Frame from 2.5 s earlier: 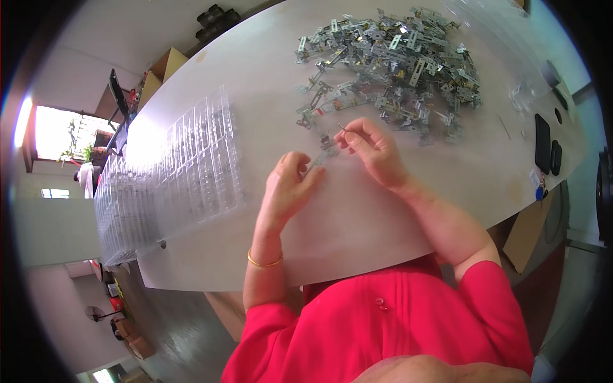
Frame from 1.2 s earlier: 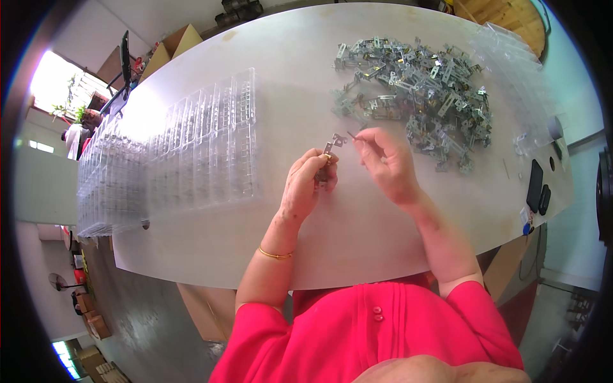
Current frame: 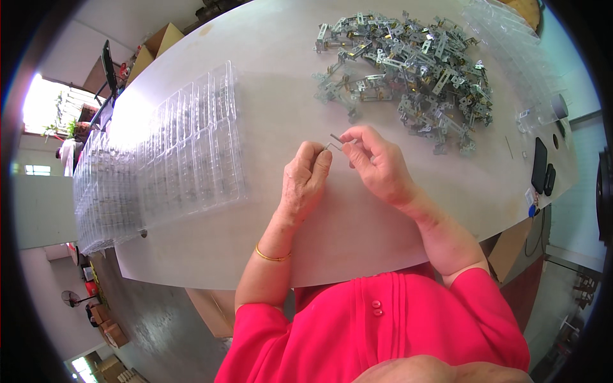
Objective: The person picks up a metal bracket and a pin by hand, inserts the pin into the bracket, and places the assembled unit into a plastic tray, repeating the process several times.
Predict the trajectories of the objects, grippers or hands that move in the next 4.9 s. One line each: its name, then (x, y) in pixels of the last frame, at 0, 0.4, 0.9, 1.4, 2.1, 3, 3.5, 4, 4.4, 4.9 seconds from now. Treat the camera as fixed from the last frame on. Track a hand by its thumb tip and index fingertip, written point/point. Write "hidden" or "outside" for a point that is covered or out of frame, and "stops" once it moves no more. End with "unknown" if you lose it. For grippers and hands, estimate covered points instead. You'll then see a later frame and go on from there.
thin metal pin: (337, 139) (350, 132) (339, 138) (337, 139) (356, 129) (353, 128) (335, 145) (333, 147) (331, 151) (354, 125)
slotted metal bracket: (326, 150) (337, 154) (315, 147) (327, 148) (339, 159) (323, 140) (320, 150) (322, 149) (326, 154) (326, 157)
left hand: (327, 152)/(325, 157) (335, 156)/(334, 161) (306, 142)/(316, 151) (320, 149)/(324, 156) (335, 160)/(338, 169) (309, 147)/(317, 125) (311, 144)/(322, 156) (316, 145)/(322, 161) (328, 154)/(325, 163) (320, 147)/(328, 164)
right hand: (347, 149)/(347, 140) (354, 137)/(355, 134) (345, 145)/(348, 144) (347, 144)/(345, 142) (359, 133)/(355, 138) (359, 130)/(353, 132) (342, 151)/(342, 152) (341, 153)/(344, 152) (342, 157)/(343, 148) (357, 135)/(357, 137)

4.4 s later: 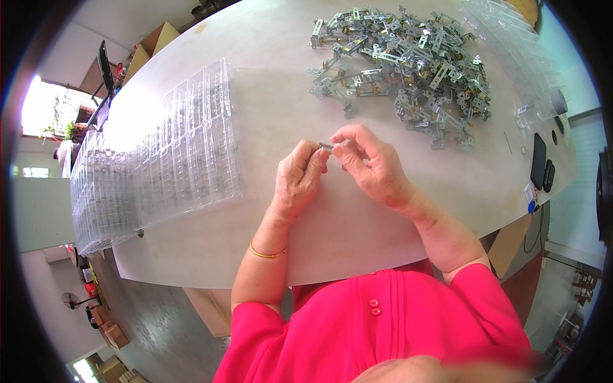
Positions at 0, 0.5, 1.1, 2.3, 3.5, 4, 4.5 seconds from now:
thin metal pin: (327, 146) (350, 120) (332, 138) (342, 131) (339, 132) (336, 132) (331, 139)
slotted metal bracket: (322, 150) (322, 154) (314, 150) (337, 154) (326, 138) (317, 129) (307, 132)
left hand: (324, 150)/(320, 159) (316, 143)/(324, 161) (304, 141)/(316, 157) (338, 162)/(330, 160) (328, 150)/(318, 139) (316, 144)/(310, 140) (306, 141)/(295, 146)
right hand: (337, 153)/(339, 144) (353, 131)/(353, 132) (340, 144)/(341, 145) (346, 134)/(341, 134) (348, 140)/(349, 135) (345, 141)/(348, 140) (341, 147)/(344, 146)

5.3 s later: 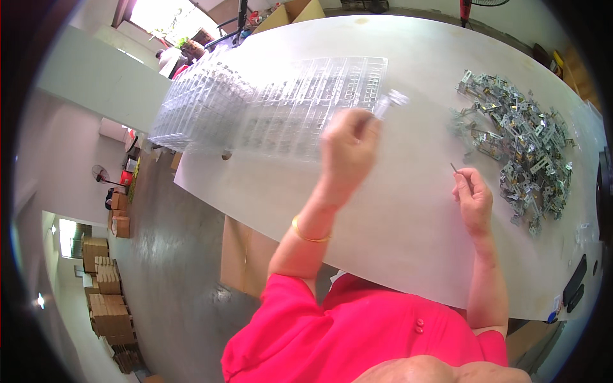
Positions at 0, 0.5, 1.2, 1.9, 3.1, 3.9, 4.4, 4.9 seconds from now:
thin metal pin: (454, 169) (451, 170) (450, 171) (446, 173) (430, 176) (462, 160) (452, 163) (451, 167)
slotted metal bracket: (386, 105) (233, 118) (242, 121) hidden hidden hidden hidden hidden
slotted metal bracket: hidden hidden hidden hidden (476, 143) (443, 167) (437, 158) (444, 169)
left hand: (375, 121)/(371, 119) (230, 125)/(228, 129) (239, 125)/(236, 127) (241, 113)/(238, 114) (462, 142)/(467, 137) (449, 158)/(447, 165) (434, 157)/(434, 157) (438, 170)/(442, 166)
right hand: (457, 176)/(454, 178) (455, 177)/(454, 179) (455, 178)/(455, 179) (450, 180)/(452, 179) (436, 184)/(438, 183) (464, 168)/(461, 169) (457, 174)/(459, 171) (457, 174)/(457, 171)

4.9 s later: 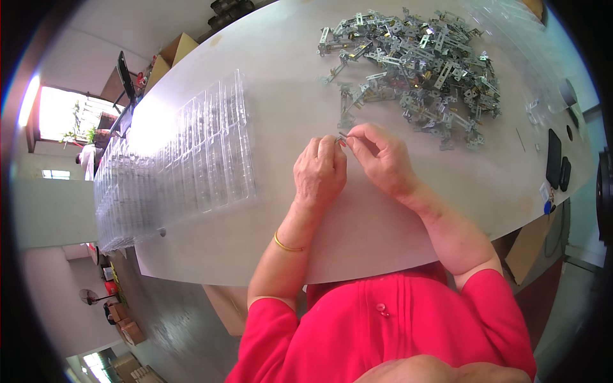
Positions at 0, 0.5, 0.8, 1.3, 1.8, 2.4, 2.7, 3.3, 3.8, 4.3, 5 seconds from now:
thin metal pin: (343, 136) (352, 128) (348, 132) (348, 132) (353, 133) (349, 144) (368, 114) (357, 121) (344, 136) (341, 139) (347, 131)
slotted metal bracket: (339, 141) (335, 136) (333, 135) (337, 140) (353, 148) (345, 144) (347, 135) (325, 143) (332, 146) (339, 144) (329, 145)
left hand: (333, 145)/(334, 140) (329, 138)/(339, 142) (327, 139)/(336, 142) (330, 141)/(333, 138) (340, 151)/(344, 147) (337, 146)/(344, 149) (313, 141)/(330, 124) (317, 134)/(331, 138) (328, 138)/(338, 144) (343, 147)/(343, 154) (322, 136)/(334, 146)
right hand: (352, 139)/(352, 136) (358, 132)/(358, 134) (355, 137)/(356, 140) (354, 138)/(356, 140) (360, 136)/(356, 143) (356, 146)/(356, 146) (372, 121)/(370, 124) (361, 131)/(360, 131) (353, 143)/(356, 142) (353, 146)/(352, 136) (353, 138)/(355, 139)

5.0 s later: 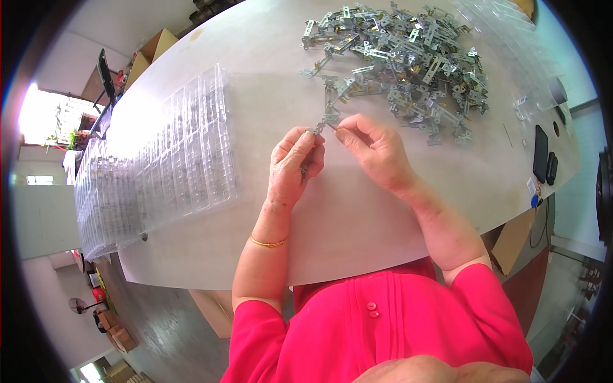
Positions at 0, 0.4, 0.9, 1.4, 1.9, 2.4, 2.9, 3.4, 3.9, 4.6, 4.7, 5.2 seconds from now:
thin metal pin: (332, 126) (332, 129) (329, 136) (332, 128) (348, 108) (332, 127) (336, 126) (331, 126) (323, 140) (321, 144) (324, 144) (329, 142)
slotted metal bracket: (314, 141) (317, 137) (337, 149) (328, 145) (343, 138) (322, 117) (327, 122) (308, 112) (284, 122) (277, 127) (281, 128) (291, 129)
left hand: (307, 132)/(319, 141) (313, 136)/(323, 146) (336, 154)/(336, 152) (330, 148)/(325, 150) (332, 154)/(342, 139) (320, 139)/(318, 117) (324, 140)/(319, 117) (307, 135)/(300, 114) (282, 128)/(286, 126) (268, 135)/(270, 147) (270, 136)/(270, 148) (289, 136)/(280, 140)
right hand: (339, 134)/(341, 134) (340, 133)/(344, 133) (344, 136)/(337, 137) (339, 134)/(338, 136) (356, 114)/(351, 116) (346, 133)/(344, 128) (348, 133)/(347, 129) (343, 135)/(347, 133) (335, 145)/(338, 143) (333, 148)/(336, 147) (335, 149)/(338, 148) (338, 146)/(340, 143)

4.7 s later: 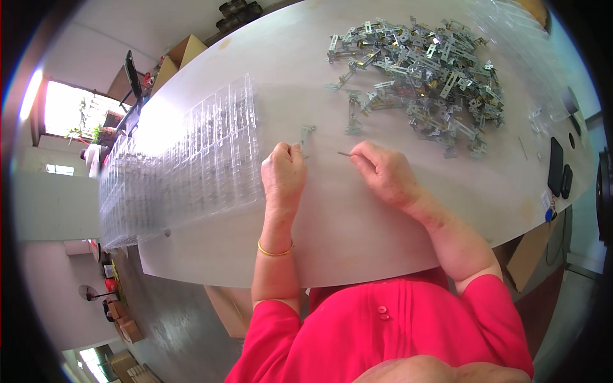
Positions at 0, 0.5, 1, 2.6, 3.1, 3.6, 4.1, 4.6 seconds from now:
thin metal pin: (345, 154) (350, 153) (353, 148) (364, 153) (339, 153) (328, 151) stops
slotted metal bracket: (305, 138) (314, 139) (255, 123) hidden hidden hidden hidden hidden
left hand: (295, 145)/(294, 157) (312, 146)/(304, 149) (257, 137)/(254, 137) (161, 150)/(160, 153) (238, 330)/(230, 334) (312, 317)/(300, 317) (327, 340)/(312, 342) (341, 364)/(325, 367)
right hand: (356, 159)/(358, 158) (358, 156)/(360, 154) (362, 152)/(363, 152) (372, 156)/(373, 156) (350, 157)/(352, 154) (337, 156)/(339, 155) stops

